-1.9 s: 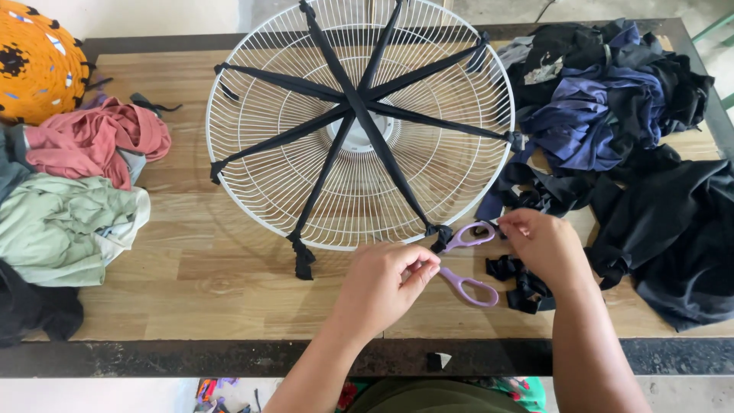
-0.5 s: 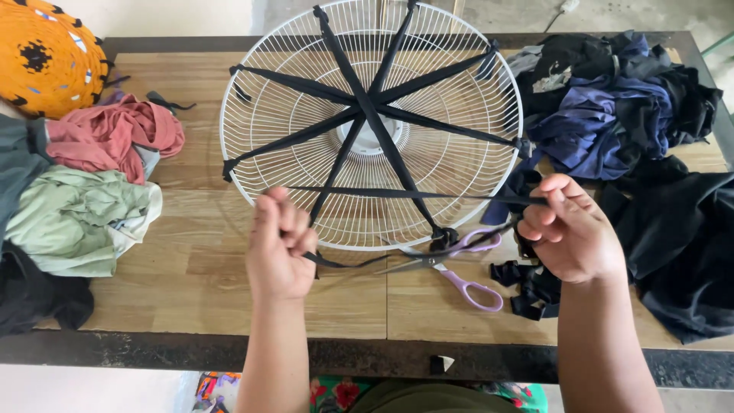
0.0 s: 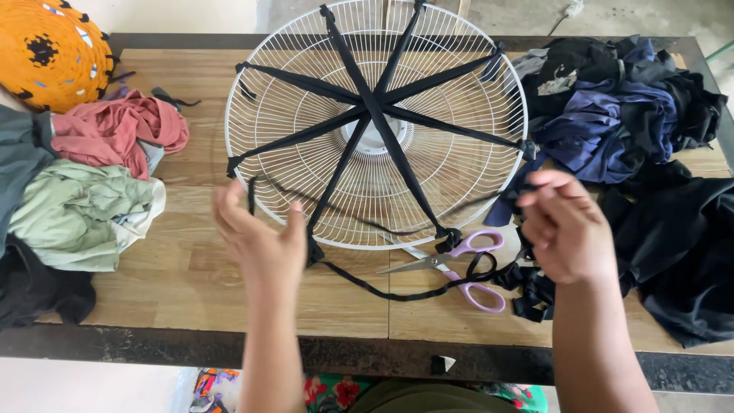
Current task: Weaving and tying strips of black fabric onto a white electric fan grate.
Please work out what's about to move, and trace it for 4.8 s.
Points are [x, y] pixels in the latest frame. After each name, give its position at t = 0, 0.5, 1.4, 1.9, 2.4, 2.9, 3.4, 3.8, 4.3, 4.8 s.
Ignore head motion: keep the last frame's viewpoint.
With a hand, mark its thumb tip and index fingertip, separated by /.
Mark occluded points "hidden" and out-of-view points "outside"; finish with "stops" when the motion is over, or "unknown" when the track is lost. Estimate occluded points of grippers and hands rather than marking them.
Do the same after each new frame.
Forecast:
purple-handled scissors: [444, 262] [444, 262] [444, 262] [444, 262] [444, 262] [444, 262] [444, 262] [458, 250] [463, 285] [427, 272]
long black fabric strip: [384, 229] [442, 224] [421, 272] [422, 279] [413, 289] [422, 291] [394, 304] [394, 294] [380, 289] [376, 291]
left hand: [280, 200]/[236, 191] [383, 261]/[392, 262] [415, 269]/[423, 260] [434, 271]/[429, 257] [422, 268]/[425, 258] [419, 267]/[419, 261] [394, 268]/[395, 261] [388, 256]/[389, 252] [359, 235]/[361, 229] [359, 240]/[350, 222]
right hand: [550, 191]/[545, 179] [578, 206]/[578, 181] [425, 276]/[420, 259] [443, 258]/[439, 249] [475, 279]/[464, 268] [451, 295]/[449, 273] [446, 301]/[431, 276] [472, 284]/[485, 243] [503, 290]/[491, 272] [433, 314]/[445, 279]

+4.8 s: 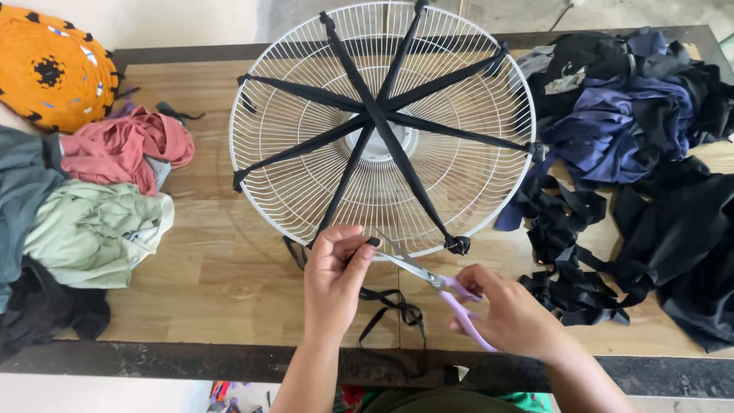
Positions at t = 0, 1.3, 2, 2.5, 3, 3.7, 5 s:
purple-handled scissors: [439, 283] [440, 277] [443, 279] [459, 294] [476, 279] [469, 278] [469, 278]
long black fabric strip: [388, 301] [398, 302] [398, 302] [395, 305] [394, 304] [417, 283] [401, 197]
left hand: [369, 249]/[359, 231] [400, 256]/[373, 245] [398, 253]/[369, 249] [376, 250]/[358, 249] [371, 252]/[351, 238] [431, 279]/[415, 238] [286, 253]/[291, 251]
right hand: [447, 322]/[457, 285] [439, 311]/[463, 289] [442, 296]/[464, 293] [470, 310]/[484, 278] [503, 301]/[491, 266] [435, 271]/[432, 260] [466, 163]/[461, 185]

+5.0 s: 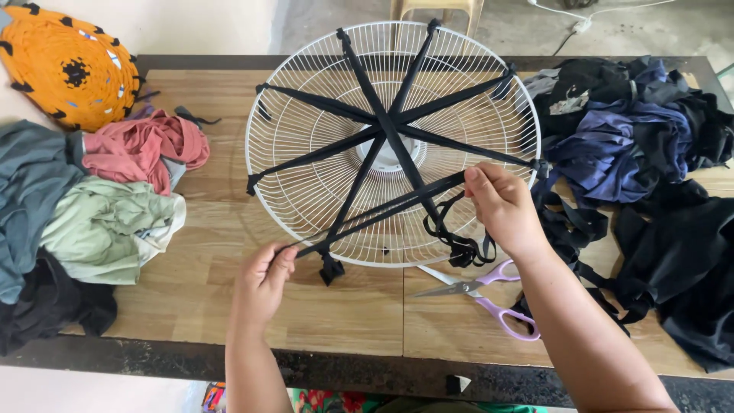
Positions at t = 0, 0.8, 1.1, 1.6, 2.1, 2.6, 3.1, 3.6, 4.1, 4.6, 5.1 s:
long black fabric strip: [407, 201] [380, 207] [385, 197] [387, 203] [400, 197] stops
left hand: [293, 251]/[297, 249] [386, 259]/[378, 253] [380, 262]/[377, 255] [380, 271]/[383, 261] [369, 282]/[368, 278] [382, 265]/[382, 270] [381, 262]/[383, 269] [387, 268]/[387, 281] [391, 281]/[382, 280] [370, 248]/[405, 233] [386, 247]/[405, 244]
right hand: [471, 170]/[465, 191] [398, 207]/[384, 199] [392, 252]/[363, 234] [394, 266]/[375, 257] [400, 222]/[398, 222] [413, 227]/[388, 228] [413, 249]/[403, 248] [406, 234]/[392, 229] [402, 232]/[388, 226] [418, 258]/[408, 248] [428, 259]/[421, 245]

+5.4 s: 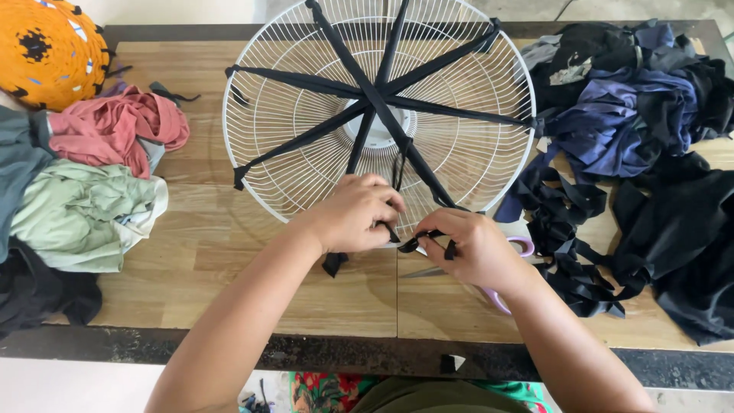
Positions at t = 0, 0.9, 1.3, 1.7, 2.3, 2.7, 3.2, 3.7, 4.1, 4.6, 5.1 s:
long black fabric strip: [398, 184] [397, 199] [401, 203] [394, 196] [386, 218] [387, 212] [390, 208] [402, 206] [396, 202] [394, 201] [389, 199]
left hand: [385, 233]/[390, 229] [389, 252]/[382, 242] [394, 216]/[390, 212] [399, 222]/[394, 227] [378, 209]/[389, 216] [390, 227]/[380, 226] [395, 228]/[371, 237] [414, 251]/[410, 247] [404, 232]/[406, 242] [398, 236]/[398, 239] [402, 239]/[394, 235]
right hand: [425, 246]/[420, 234] [438, 249]/[431, 238] [425, 277]/[419, 269] [435, 252]/[429, 239] [437, 269]/[428, 258] [433, 257]/[427, 247] [428, 282]/[418, 278] [413, 226]/[399, 214] [416, 239]/[405, 218] [409, 246]/[410, 238] [417, 242]/[419, 233]

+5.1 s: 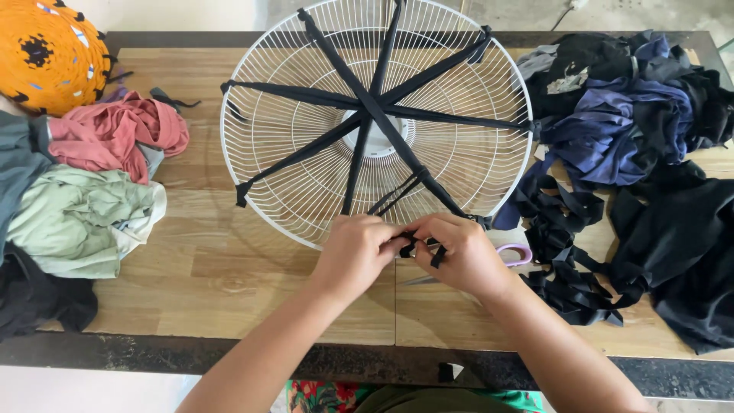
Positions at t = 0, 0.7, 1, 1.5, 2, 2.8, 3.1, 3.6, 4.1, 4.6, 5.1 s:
long black fabric strip: [391, 203] [394, 201] [417, 217] [427, 228] [428, 232] [416, 233] [414, 234] [427, 235] stops
left hand: [404, 243]/[396, 239] [398, 232]/[396, 233] [397, 236]/[389, 243] [408, 223]/[382, 235] [405, 247]/[396, 233] [389, 196]/[384, 199] [400, 206]/[407, 201] [400, 244]/[410, 242] [407, 250]/[390, 243] [413, 229]/[407, 236] [414, 241]/[413, 248]
right hand: [419, 247]/[421, 238] [434, 253]/[432, 245] [414, 263]/[414, 260] [418, 283]/[419, 284] [456, 302]/[431, 279] [425, 300]/[422, 283] [448, 286]/[424, 266] [455, 301]/[420, 278] [451, 291]/[437, 262] [449, 309]/[421, 293] [434, 215]/[419, 199]

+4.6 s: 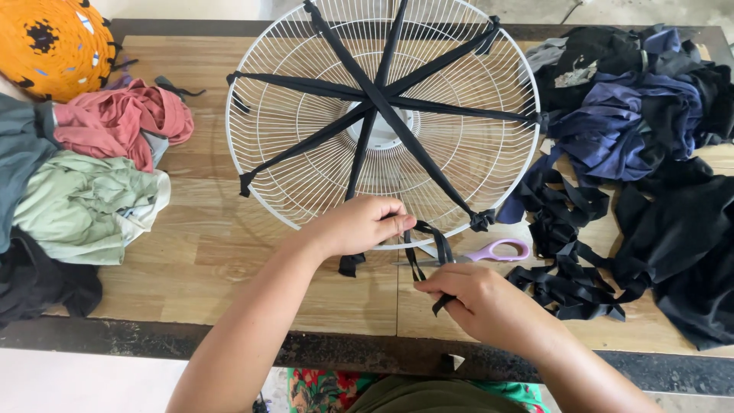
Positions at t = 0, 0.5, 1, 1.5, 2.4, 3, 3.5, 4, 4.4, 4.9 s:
white fan grate with black fabric spokes: [382, 117] [378, 114] [380, 115] [379, 115] [378, 117] [380, 117] [400, 126] [396, 117] [382, 148] [377, 136]
long black fabric strip: [427, 232] [425, 227] [415, 227] [425, 235] [423, 230] [429, 205] [470, 130] [463, 80] [467, 84] [418, 13]
left hand: [413, 222]/[407, 229] [413, 235]/[413, 242] [407, 237]/[403, 242] [414, 240]/[408, 234] [411, 238]/[403, 225] [427, 186]/[416, 198] [366, 116]/[372, 136] [324, 90]/[330, 107] [355, 198]/[371, 203] [244, 149]/[257, 128]
right hand: [449, 303]/[420, 287] [435, 209]/[420, 192] [420, 248]/[415, 237] [428, 241]/[425, 227] [467, 274]/[447, 255] [392, 276]/[372, 237] [532, 211]/[510, 191] [418, 251]/[410, 230] [510, 187]/[513, 185] [471, 163]/[471, 162]

